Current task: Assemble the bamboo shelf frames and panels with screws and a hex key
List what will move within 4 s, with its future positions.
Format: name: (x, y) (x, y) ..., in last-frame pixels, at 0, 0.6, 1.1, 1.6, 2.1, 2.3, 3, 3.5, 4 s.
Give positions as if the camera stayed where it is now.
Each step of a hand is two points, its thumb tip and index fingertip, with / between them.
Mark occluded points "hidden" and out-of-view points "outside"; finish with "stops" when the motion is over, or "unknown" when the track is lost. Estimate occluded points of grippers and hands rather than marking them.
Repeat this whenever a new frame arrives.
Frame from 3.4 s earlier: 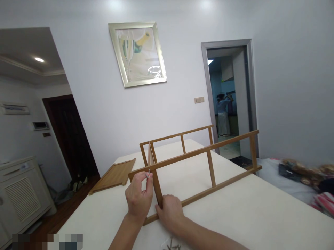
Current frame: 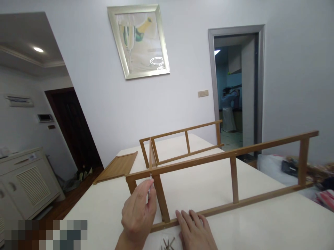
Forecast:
left hand: (150, 186)/(153, 181) (153, 183)/(153, 178) (152, 184)/(154, 179) (147, 192)/(150, 183) (148, 187)/(148, 189) (148, 187)/(149, 187) (153, 185)/(147, 187) (149, 189)/(156, 179) (154, 190)/(158, 181)
right hand: (183, 224)/(177, 211) (159, 176)/(156, 164) (162, 183)/(158, 169) (162, 184)/(158, 173) (163, 182)/(159, 170) (161, 184)/(160, 170) stops

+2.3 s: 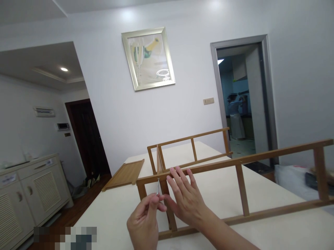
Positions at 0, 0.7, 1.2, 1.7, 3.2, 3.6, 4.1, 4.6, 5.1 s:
left hand: (156, 194)/(157, 195) (161, 192)/(154, 195) (157, 196)/(163, 186) (161, 198)/(165, 189) (156, 188)/(160, 187) (155, 186)/(155, 186) (162, 195)/(165, 186) (164, 191)/(165, 190) (161, 194)/(157, 186)

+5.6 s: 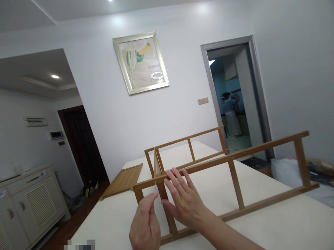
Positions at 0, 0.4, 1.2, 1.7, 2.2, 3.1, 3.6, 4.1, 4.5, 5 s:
left hand: (152, 202)/(154, 194) (152, 193)/(159, 193) (164, 190)/(155, 192) (161, 200)/(153, 193) (153, 198)/(154, 193) (153, 194)/(151, 189) (154, 190)/(152, 192) (153, 191)/(154, 192) (157, 189)/(155, 191) (157, 189)/(155, 191)
right hand: (165, 197)/(164, 180) (167, 196)/(164, 181) (167, 196)/(164, 181) (166, 198)/(164, 181) (165, 198)/(164, 180) (166, 197)/(164, 181) (166, 198)/(164, 181) (168, 196)/(164, 179) (167, 190)/(169, 165) (164, 188)/(164, 166)

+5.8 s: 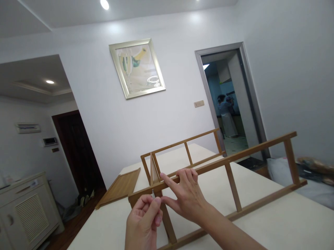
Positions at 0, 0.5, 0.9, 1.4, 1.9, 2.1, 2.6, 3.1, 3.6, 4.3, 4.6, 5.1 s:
partly assembled bamboo shelf frame: (200, 169) (200, 169) (200, 169) (200, 168) (200, 169) (200, 169) (200, 169) (203, 169) (199, 164) stops
small silver hex key: (153, 195) (154, 194) (155, 195) (154, 195) (154, 194) (155, 194) (155, 196) (164, 227) (165, 226) (168, 224) (174, 227) (180, 217)
left hand: (157, 195)/(155, 203) (161, 195)/(160, 204) (162, 200)/(160, 199) (160, 200)/(160, 200) (161, 201)/(160, 196) (158, 202)/(160, 198) (158, 201)/(162, 203) (157, 228)/(162, 230) (161, 220)/(163, 225) (164, 220)/(166, 224) (170, 225)/(172, 229) (147, 212)/(144, 211)
right hand: (162, 196)/(162, 174) (162, 196)/(163, 174) (163, 195)/(163, 174) (163, 196)/(164, 175) (164, 194)/(164, 178) (164, 196)/(164, 177) (166, 197)/(166, 186) (177, 235)/(177, 229) (175, 226)/(180, 232) (180, 218)/(178, 222) (174, 227)/(175, 229) (181, 215)/(181, 220)

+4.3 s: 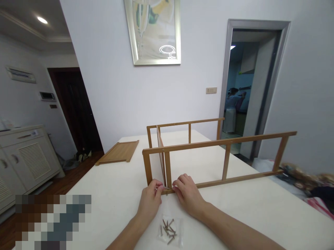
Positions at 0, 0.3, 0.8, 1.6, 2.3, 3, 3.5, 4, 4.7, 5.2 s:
partly assembled bamboo shelf frame: (204, 144) (204, 144) (204, 144) (200, 142) (200, 142) (198, 135) (198, 134) (202, 134) (202, 134) (206, 135)
small silver hex key: (165, 187) (170, 191) (176, 185) (174, 189) (174, 187) (176, 182) (176, 181) (181, 203) (193, 220) (176, 217)
left hand: (163, 184)/(163, 188) (167, 189)/(168, 192) (149, 175)/(145, 174) (156, 178)/(155, 183) (155, 195)/(155, 191) (158, 187)/(157, 187) (160, 186)/(160, 182) (165, 193)/(162, 191) (167, 201)/(163, 200) (170, 203)/(166, 201)
right hand: (176, 185)/(174, 188) (170, 191)/(171, 192) (178, 184)/(177, 187) (176, 186)/(176, 190) (178, 186)/(177, 190) (179, 183)/(177, 186) (179, 181)/(177, 186) (184, 199)/(182, 202) (190, 218)/(186, 211) (183, 222)/(183, 227)

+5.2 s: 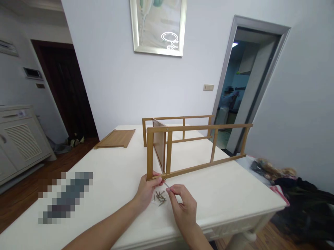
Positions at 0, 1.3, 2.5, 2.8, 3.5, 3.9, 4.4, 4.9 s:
right hand: (173, 189)/(172, 192) (172, 189)/(171, 193) (174, 188)/(172, 195) (171, 191)/(167, 197) (169, 189)/(169, 194) (167, 189)/(166, 191) (171, 189)/(167, 184) (173, 190)/(171, 190)

